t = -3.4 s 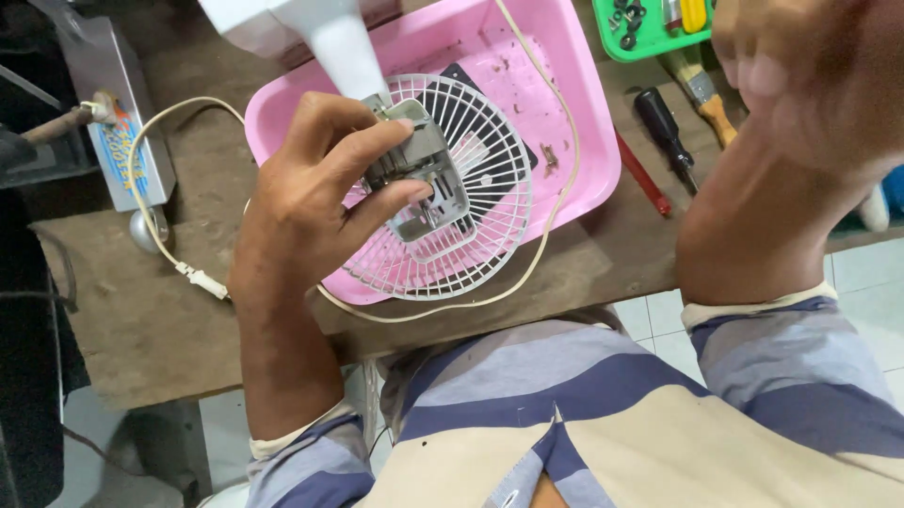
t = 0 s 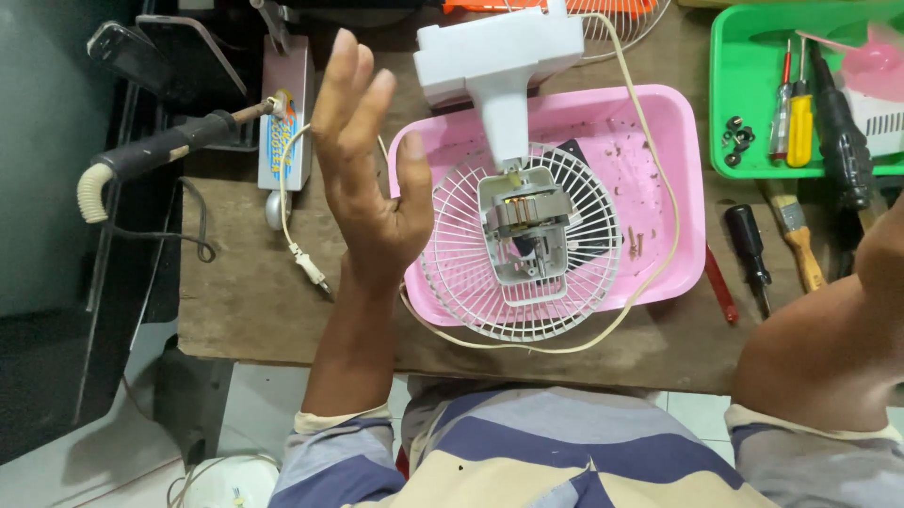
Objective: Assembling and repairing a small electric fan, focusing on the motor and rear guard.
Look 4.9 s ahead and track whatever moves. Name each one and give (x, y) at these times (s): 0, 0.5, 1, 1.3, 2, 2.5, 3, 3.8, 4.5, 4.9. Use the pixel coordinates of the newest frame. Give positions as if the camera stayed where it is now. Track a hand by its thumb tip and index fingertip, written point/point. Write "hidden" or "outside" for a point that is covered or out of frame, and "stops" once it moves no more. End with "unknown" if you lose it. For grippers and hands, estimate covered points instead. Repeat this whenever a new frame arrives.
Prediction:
grey metal fan motor: (530, 210) (529, 203) (526, 205) (523, 212) (521, 202) (515, 183) (505, 173) (506, 176) (514, 181) (540, 180)
left hand: (406, 132)/(408, 90) (522, 242)/(519, 166) (515, 231)/(508, 181) (518, 243)/(512, 178) (534, 237)/(517, 176) (529, 219)/(506, 169) (528, 211)/(502, 163) (524, 212)/(502, 163) (536, 218)/(504, 164) (557, 249)/(516, 155)

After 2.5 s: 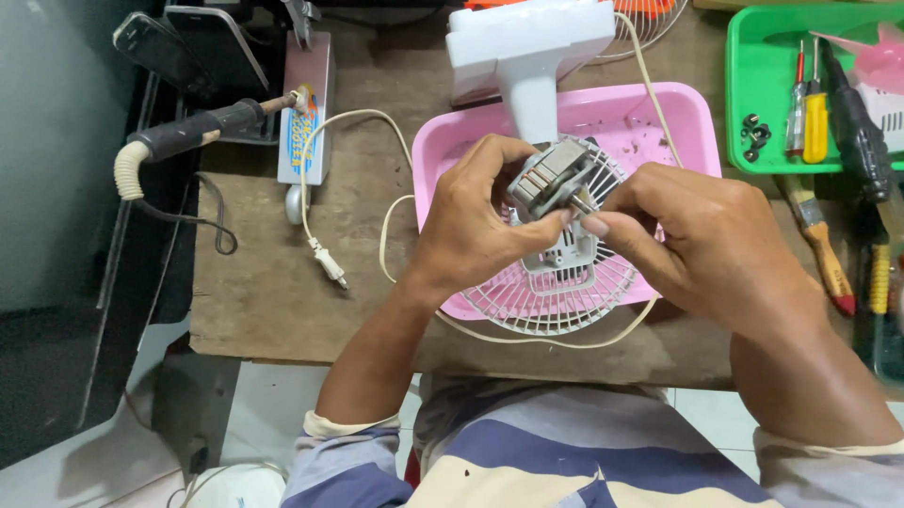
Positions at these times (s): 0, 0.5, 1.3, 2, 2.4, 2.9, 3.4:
grey metal fan motor: (552, 178) (542, 169) (544, 172) (549, 177) (579, 175) (594, 175) (599, 184)
left hand: (563, 216)/(540, 166) (562, 208)/(534, 160) (557, 209)/(535, 161) (569, 215)/(538, 161) (594, 245)/(552, 151) (601, 252)/(572, 127) (610, 251)/(580, 138)
right hand: (593, 223)/(618, 227) (577, 206)/(609, 226) (570, 202)/(598, 217) (550, 239)/(587, 143) (563, 223)/(597, 138) (594, 233)/(606, 132) (610, 242)/(623, 116)

